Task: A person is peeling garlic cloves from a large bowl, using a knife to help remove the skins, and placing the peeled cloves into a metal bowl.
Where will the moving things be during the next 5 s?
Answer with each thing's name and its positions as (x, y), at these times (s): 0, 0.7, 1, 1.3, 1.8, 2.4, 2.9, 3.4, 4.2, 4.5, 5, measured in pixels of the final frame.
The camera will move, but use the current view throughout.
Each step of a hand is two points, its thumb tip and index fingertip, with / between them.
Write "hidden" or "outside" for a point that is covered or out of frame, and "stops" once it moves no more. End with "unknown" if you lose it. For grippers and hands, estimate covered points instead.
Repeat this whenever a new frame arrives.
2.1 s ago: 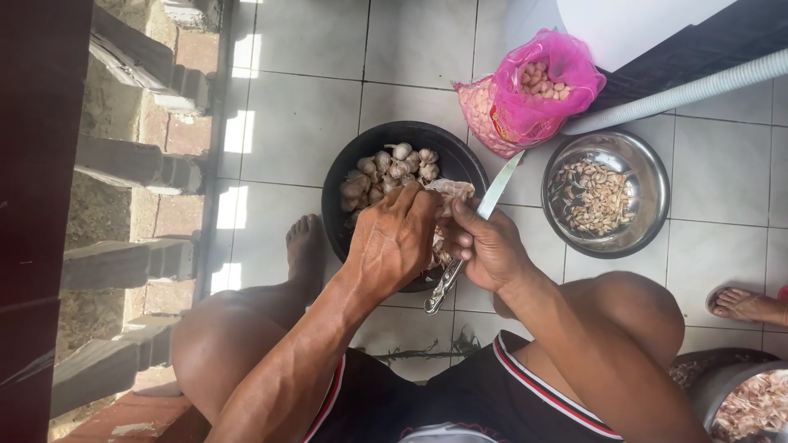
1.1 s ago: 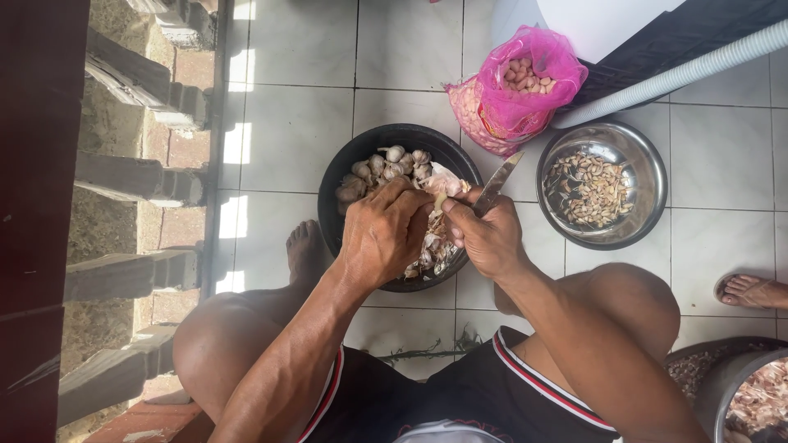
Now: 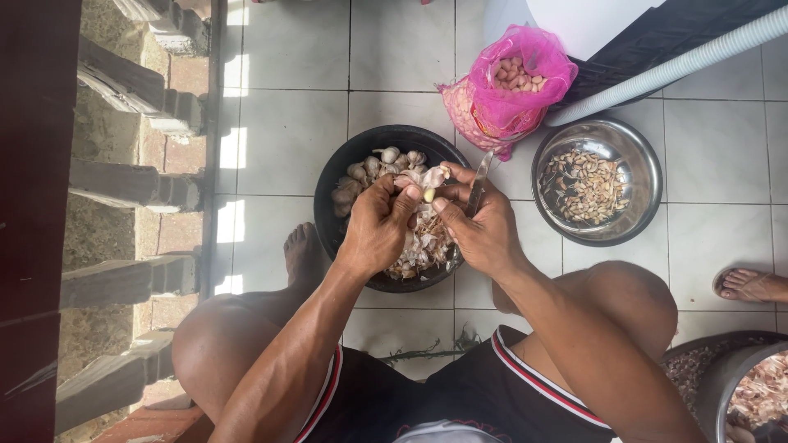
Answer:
silver knife: (470, 212) (486, 213) (528, 161) (544, 126) (456, 211) (451, 212) (446, 213) (440, 212) (438, 211) (441, 221) (446, 209)
garlic clove: (430, 192) (452, 195) (497, 142) hidden hidden hidden hidden hidden hidden hidden hidden
garlic clove: hidden hidden hidden hidden (402, 206) (402, 185) (413, 188) (412, 189) (416, 207) (421, 203) (430, 208)
left hand: (413, 186)/(418, 201) (401, 223)/(397, 216) (392, 228)/(395, 215) (393, 197)/(398, 207) (412, 213)/(403, 194) (405, 186)/(409, 167) (412, 191)/(424, 180) (410, 192)/(424, 183) (424, 209)/(430, 211) (416, 204)/(434, 202) (437, 213)/(431, 229)
right hand: (438, 202)/(441, 173) (458, 200)/(453, 186) (497, 148)/(500, 139) (517, 111)/(526, 100) (420, 211)/(421, 186) (452, 187)/(434, 183) (443, 213)/(422, 175) (436, 213)/(418, 191) (434, 219)/(431, 208) (438, 224)/(432, 215) (440, 216)/(442, 212)

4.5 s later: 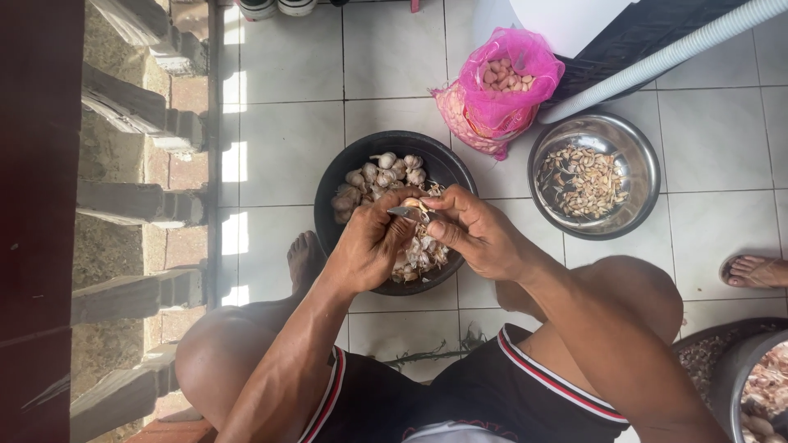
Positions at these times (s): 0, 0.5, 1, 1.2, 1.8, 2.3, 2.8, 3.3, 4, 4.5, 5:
silver knife: (433, 221) (438, 209) (455, 226) (456, 236) (462, 238) (446, 242) (445, 227) (459, 219) stops
garlic clove: (412, 204) (422, 209) (421, 189) (418, 197) (420, 205) (411, 213) (398, 207) (418, 217) (420, 208) stops
left hand: (406, 206)/(425, 203) (428, 213)/(424, 229) (409, 191)/(416, 183) (419, 199)/(419, 186) (425, 215)/(420, 206) (410, 224)/(402, 203) (414, 212)/(402, 196) (424, 225)/(416, 203) (428, 218)/(415, 195) (409, 193)/(416, 203) (420, 188)/(419, 196)
right hand: (431, 225)/(425, 216) (433, 216)/(435, 212) (438, 194)/(436, 193) (438, 200)/(434, 201) (445, 211)/(442, 211) (440, 246)/(422, 205) (438, 231)/(413, 209) (425, 216)/(422, 206) (432, 205)/(422, 205) (424, 220)/(423, 201) (428, 216)/(421, 199)

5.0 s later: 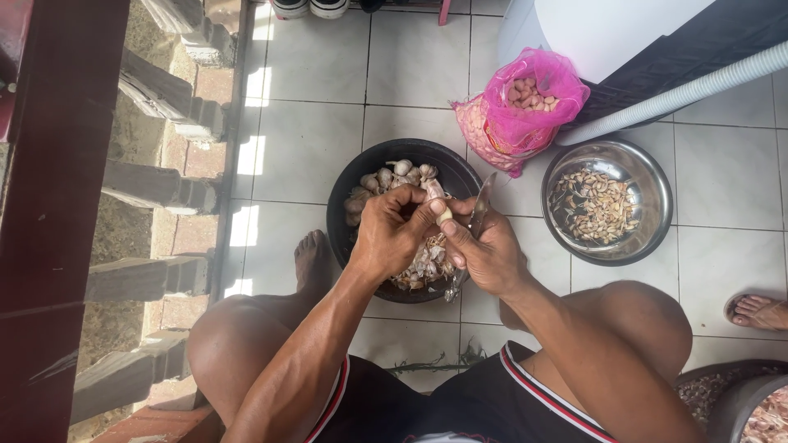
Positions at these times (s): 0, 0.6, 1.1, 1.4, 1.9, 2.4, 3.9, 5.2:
silver knife: (472, 231) (479, 228) (535, 181) (511, 187) (465, 240) (464, 238) (480, 234) (482, 232)
garlic clove: (443, 213) (450, 209) (510, 157) hidden hidden hidden hidden hidden
garlic clove: hidden hidden hidden hidden (426, 231) (425, 222) (438, 227) (444, 222)
left hand: (443, 197)/(440, 206) (418, 191)/(418, 201) (401, 258)/(410, 246) (399, 238)/(400, 219) (425, 231)/(429, 225) (427, 214)/(428, 209) (438, 220)/(441, 221) (418, 205)/(417, 206)
right hand: (446, 226)/(439, 208) (455, 213)/(442, 197) (507, 163)/(511, 160) (474, 178)/(478, 166) (433, 228)/(425, 218) (423, 238)/(422, 223) (440, 228)/(445, 218) (451, 224)/(446, 193)

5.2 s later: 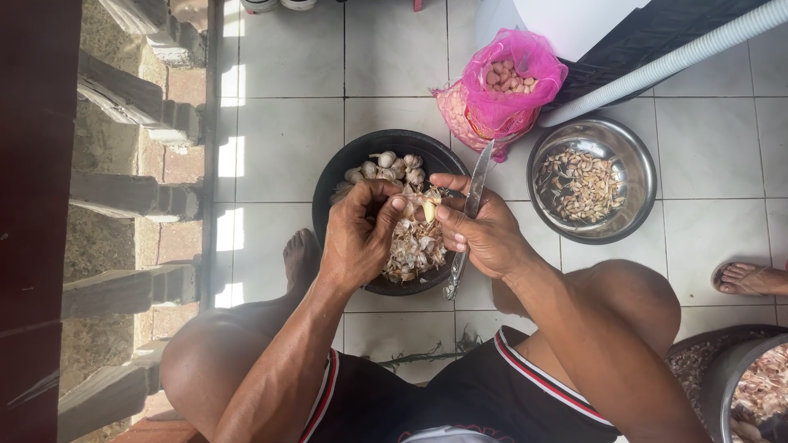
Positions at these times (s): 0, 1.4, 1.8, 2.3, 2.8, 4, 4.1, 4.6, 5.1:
silver knife: (468, 218) (451, 231) (444, 229) (469, 217) (534, 159) (480, 210) stops
garlic clove: (428, 210) (414, 229) (408, 226) (428, 210) (502, 136) hidden hidden hidden hidden
partial garlic bulb: hidden (374, 255) (374, 255) (382, 270) (388, 282) (434, 192) (438, 194) (444, 190) (435, 203)
left hand: (400, 195)/(400, 195) (392, 205)/(394, 209) (386, 202)/(389, 205) (370, 192)/(365, 197) (398, 269)/(396, 270) (430, 214)/(426, 169) (435, 218)/(430, 172) (436, 201)/(429, 194) (420, 204)/(419, 211)
right hand: (436, 212)/(430, 180) (413, 233)/(407, 223) (406, 234)/(403, 222) (427, 219)/(429, 208) (496, 146)/(505, 138) (439, 213)/(435, 182) (442, 211)/(444, 177) (441, 207)/(464, 189) (434, 220)/(446, 184)

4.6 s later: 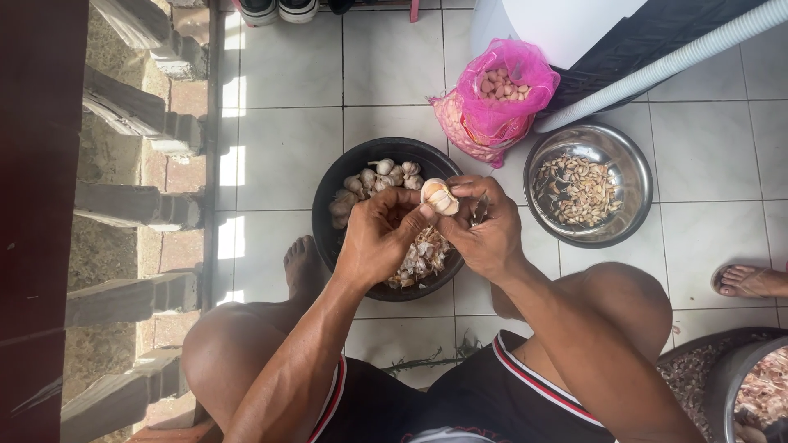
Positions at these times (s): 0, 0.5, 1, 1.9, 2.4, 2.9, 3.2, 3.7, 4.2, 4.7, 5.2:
silver knife: (477, 215) (473, 217) (462, 225) (469, 220) (456, 221) (470, 217) (475, 210) (464, 222) (470, 224) (452, 244) (451, 223)
partial garlic bulb: (438, 197) (430, 210) (431, 200) (434, 189) (430, 201) (435, 209) (441, 215) (427, 206) (449, 203) (426, 221) (417, 221)
left hand: (430, 207)/(424, 201) (415, 210)/(414, 217) (409, 201)/(413, 214) (421, 209)/(433, 206) (420, 206)/(421, 213) (388, 187)/(402, 180) (440, 239)/(439, 188) (418, 215)/(415, 210) (396, 228)/(405, 213) (437, 228)/(433, 203) (418, 229)/(428, 203)
right hand: (436, 213)/(458, 196) (430, 226)/(441, 191) (454, 192)/(427, 192) (442, 206)/(447, 178) (435, 197)/(441, 188) (452, 203)/(445, 184) (456, 206)/(446, 188) (426, 226)/(427, 187) (461, 193)/(435, 178) (440, 191)/(421, 216) (421, 211)/(414, 196)

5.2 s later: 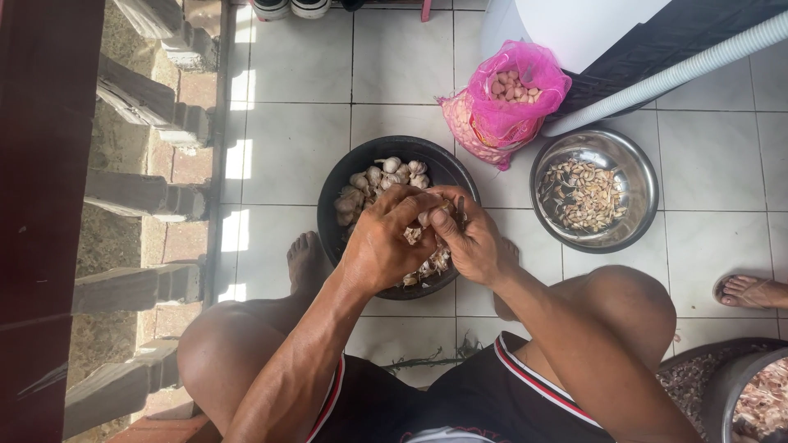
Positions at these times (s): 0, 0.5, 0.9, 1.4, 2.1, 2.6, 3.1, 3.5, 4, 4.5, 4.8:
silver knife: (462, 221) (456, 226) (436, 235) (438, 215) (437, 210) (439, 214) (434, 218) (452, 227) (465, 235) (462, 220) (474, 217)
garlic clove: hidden hidden (403, 186) (410, 187) (422, 196) (426, 207) (419, 204) (426, 203) (433, 214) (425, 221) (442, 208)
left hand: (429, 226)/(440, 200) (396, 215)/(412, 208) (399, 188)/(401, 170) (406, 191)/(406, 174) (421, 200)/(422, 199) (430, 214)/(430, 197) (418, 210)/(418, 198) (431, 208)/(432, 195) (432, 219)/(433, 201) (434, 225)/(427, 215) (435, 222)/(432, 213)
right hand: (433, 208)/(425, 194) (427, 227)/(430, 228) (401, 231)/(416, 204) (440, 212)/(429, 185) (446, 217)/(436, 191) (435, 218)/(433, 210) (433, 217)/(428, 206) (447, 203)/(441, 206) (451, 209)/(445, 210) (431, 217)/(430, 214) (445, 202)/(452, 204)

